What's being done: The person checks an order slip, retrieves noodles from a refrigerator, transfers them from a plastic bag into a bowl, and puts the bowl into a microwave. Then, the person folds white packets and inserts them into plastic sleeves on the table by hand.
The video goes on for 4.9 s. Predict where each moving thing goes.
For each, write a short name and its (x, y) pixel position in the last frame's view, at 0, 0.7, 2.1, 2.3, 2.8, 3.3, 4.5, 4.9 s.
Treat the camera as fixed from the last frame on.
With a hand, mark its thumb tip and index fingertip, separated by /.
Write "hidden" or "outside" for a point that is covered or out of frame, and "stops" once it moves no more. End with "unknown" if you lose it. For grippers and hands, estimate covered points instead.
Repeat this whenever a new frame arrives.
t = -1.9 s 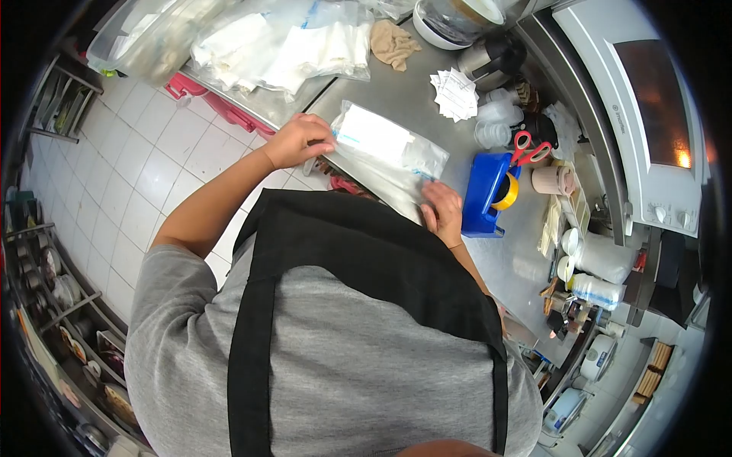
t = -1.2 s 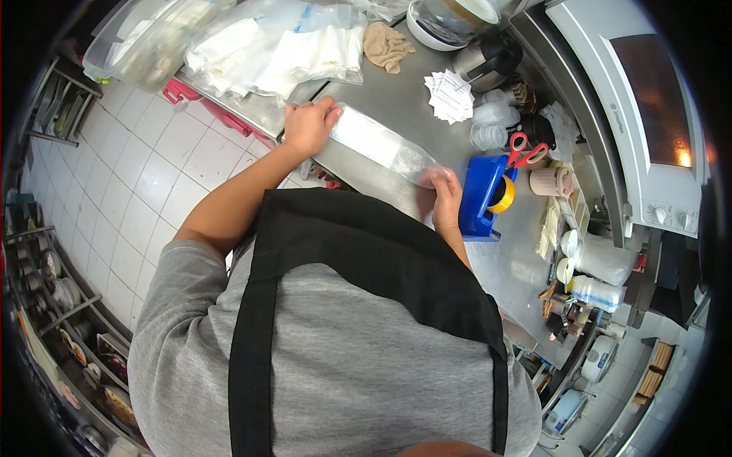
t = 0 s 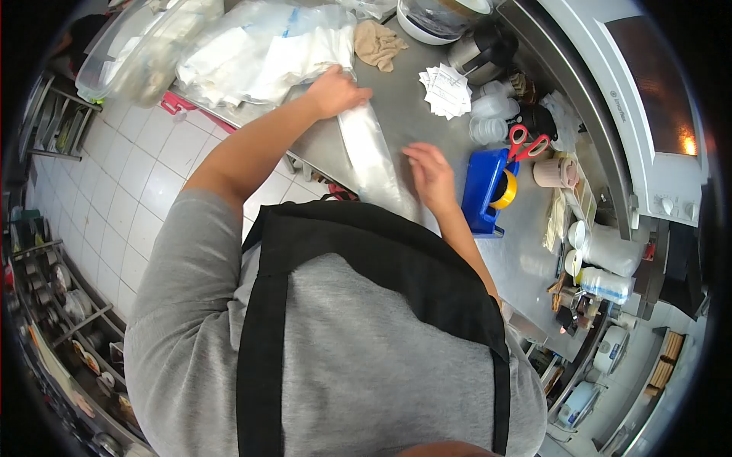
clear plastic sleeve with white packet: (366, 146) (366, 152) (375, 127) (374, 125) (363, 120) (361, 119) (359, 116) (359, 130)
left hand: (361, 103)/(359, 98) (366, 144)/(382, 129) (352, 160)/(351, 157) (350, 161)/(355, 146) (347, 146)/(342, 139) (348, 145)/(344, 137) (342, 152)/(349, 147) (329, 184)/(347, 172)
right hand: (414, 162)/(408, 152) (385, 158)/(383, 151) (374, 167)/(379, 162) (375, 164)/(382, 164) (370, 146)/(385, 144) (363, 138)/(369, 137) (362, 157)/(376, 134) (376, 179)/(372, 167)

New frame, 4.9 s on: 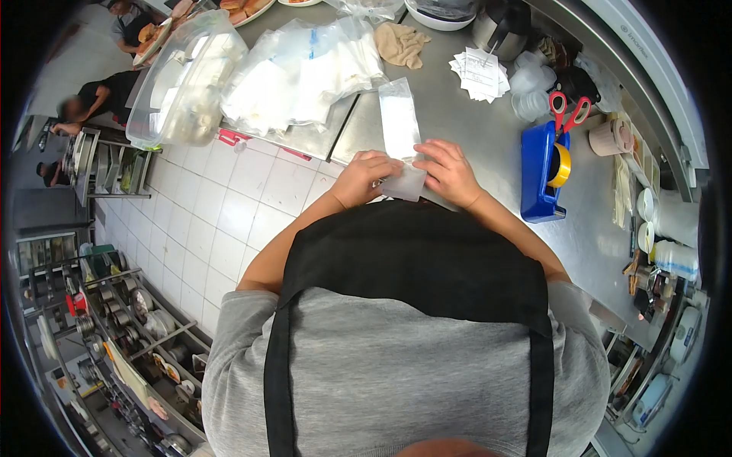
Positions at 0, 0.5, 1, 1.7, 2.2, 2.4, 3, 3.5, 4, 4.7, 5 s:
clear plastic sleeve with white packet: (400, 131) (405, 133) (408, 129) (405, 123) (409, 126) (412, 124) (431, 131) (458, 147) (463, 142) (460, 140) (458, 139)
left hand: (384, 187)/(398, 174) (383, 189)/(401, 177) (396, 158)/(384, 160) (396, 146)/(379, 132) (408, 110)/(409, 106) (412, 109)/(408, 100) (434, 143)/(427, 108) (448, 158)/(444, 132) (428, 171)/(428, 163) (452, 140)/(443, 118) (455, 157)/(466, 115)
right hand: (427, 176)/(419, 165) (425, 186)/(420, 177) (418, 161)/(425, 157) (407, 138)/(422, 133) (421, 139)/(428, 136) (429, 144)/(438, 140) (450, 144)/(452, 135) (460, 148)/(455, 143) (466, 145)/(466, 142) (473, 159)/(478, 157) (475, 155)/(480, 152)

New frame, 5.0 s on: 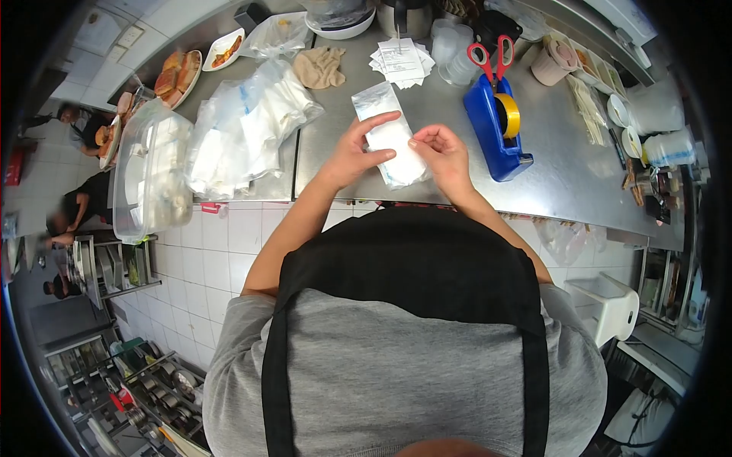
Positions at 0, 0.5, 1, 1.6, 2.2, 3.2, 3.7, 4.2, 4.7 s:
clear plastic sleeve with white packet: (390, 135) (392, 139) (402, 135) (408, 136) (411, 129) (348, 132) (335, 140) (130, 175) (148, 153)
piece of clear tape: hidden hidden hidden (528, 173) (523, 166) (389, 129) (349, 149) hidden hidden
left hand: (393, 153)/(389, 109) (396, 144)/(393, 111) (406, 143)/(409, 108) (412, 144)/(415, 108) (414, 136)/(419, 103) (351, 134)/(334, 101) (342, 148)/(319, 109) (121, 180)/(108, 174) (130, 158)/(125, 156)
right hand: (412, 143)/(416, 138) (436, 137)/(435, 129) (519, 143)/(519, 155) (529, 186)/(524, 183) (524, 180)/(531, 174) (390, 137)/(396, 119) (355, 151)/(351, 145) (295, 172)/(286, 126) (345, 153)/(344, 138)

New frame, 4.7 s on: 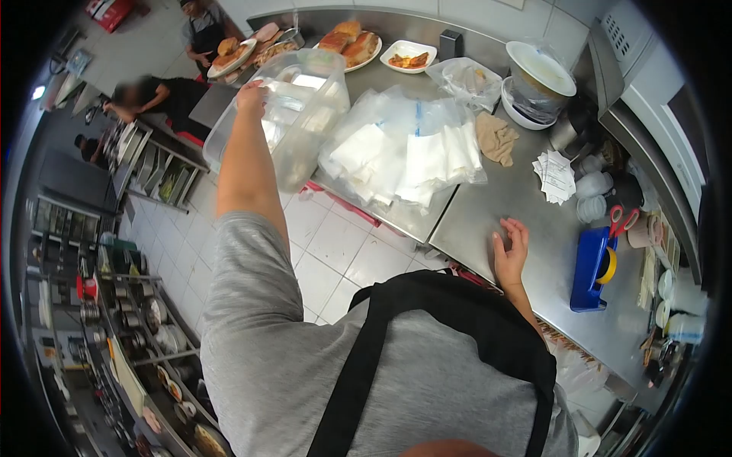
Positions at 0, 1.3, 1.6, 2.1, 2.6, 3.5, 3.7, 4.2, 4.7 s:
clear plastic sleeve with white packet: hidden (381, 149) (382, 152) (453, 122) (525, 240) (507, 258) (507, 257) (505, 254) (510, 257)
left hand: (265, 89)/(260, 83) (390, 136)/(379, 134) (387, 116)/(385, 115) (446, 113)/(452, 110) (471, 226)/(477, 208) (455, 272)/(488, 251) (451, 273)/(487, 252) unknown
right hand: (498, 235)/(504, 222) (493, 238)/(499, 229) (498, 240)/(505, 229) (510, 193)/(519, 151) (552, 227)/(558, 218) (560, 254)/(561, 239) (551, 246)/(550, 236) (551, 240)/(554, 237) (571, 242)/(571, 241)

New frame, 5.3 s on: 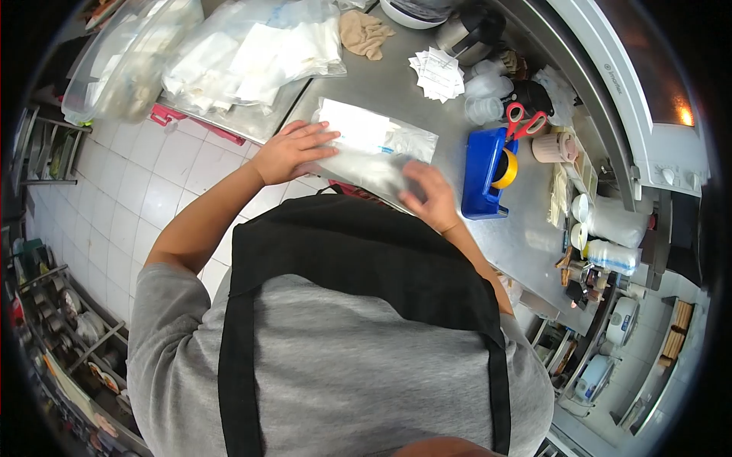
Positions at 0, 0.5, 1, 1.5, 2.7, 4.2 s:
clear plastic sleeve with white packet: (373, 146) (375, 132) (372, 125) (366, 122) (362, 145) (370, 112)
left hand: (311, 168)/(337, 151) (329, 116)/(329, 122) (325, 104)/(322, 99) (322, 105)/(321, 96) (373, 119)/(387, 105) (349, 138)/(345, 143)
right hand: (404, 193)/(408, 172) (424, 145)/(423, 149) (424, 125)/(431, 132) (386, 135)/(387, 124) (399, 181)/(395, 167) (374, 158)/(381, 149)

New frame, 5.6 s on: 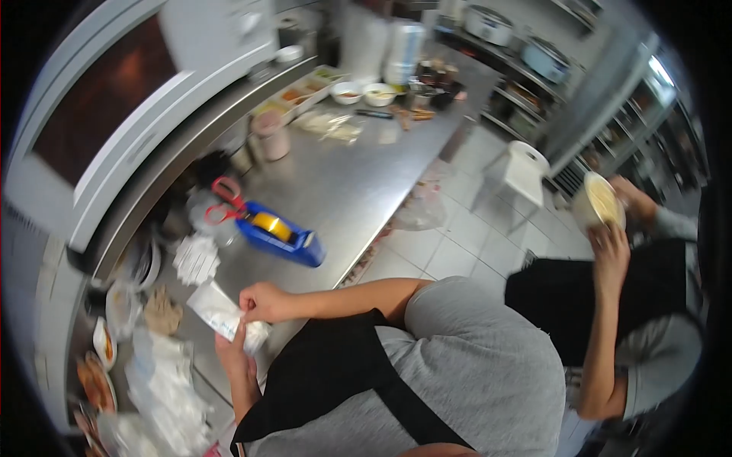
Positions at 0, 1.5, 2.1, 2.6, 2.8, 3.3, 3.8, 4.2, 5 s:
clear plastic sleeve with white packet: (225, 314) (217, 335) (258, 309) (245, 303) (231, 311) (231, 317) (236, 311) (245, 282) (275, 262)
piece of clear tape: hidden hidden hidden hidden hidden (306, 242) (318, 244) (339, 244) (432, 253)
left hand: (243, 323)/(229, 311) (236, 347)/(223, 337) (264, 313)/(255, 300) (251, 306)/(245, 296) (235, 313)/(230, 303) (233, 319)/(226, 309) (238, 313)/(231, 303) (249, 286)/(242, 272) (276, 263)/(272, 248)
right hand: (244, 322)/(249, 311) (253, 352)/(233, 328) (270, 286)/(271, 278) (292, 225)/(291, 222) (291, 233)/(302, 235) (308, 232)/(309, 237) (320, 248)/(322, 251) (340, 250)/(341, 244) (426, 270)/(431, 262)

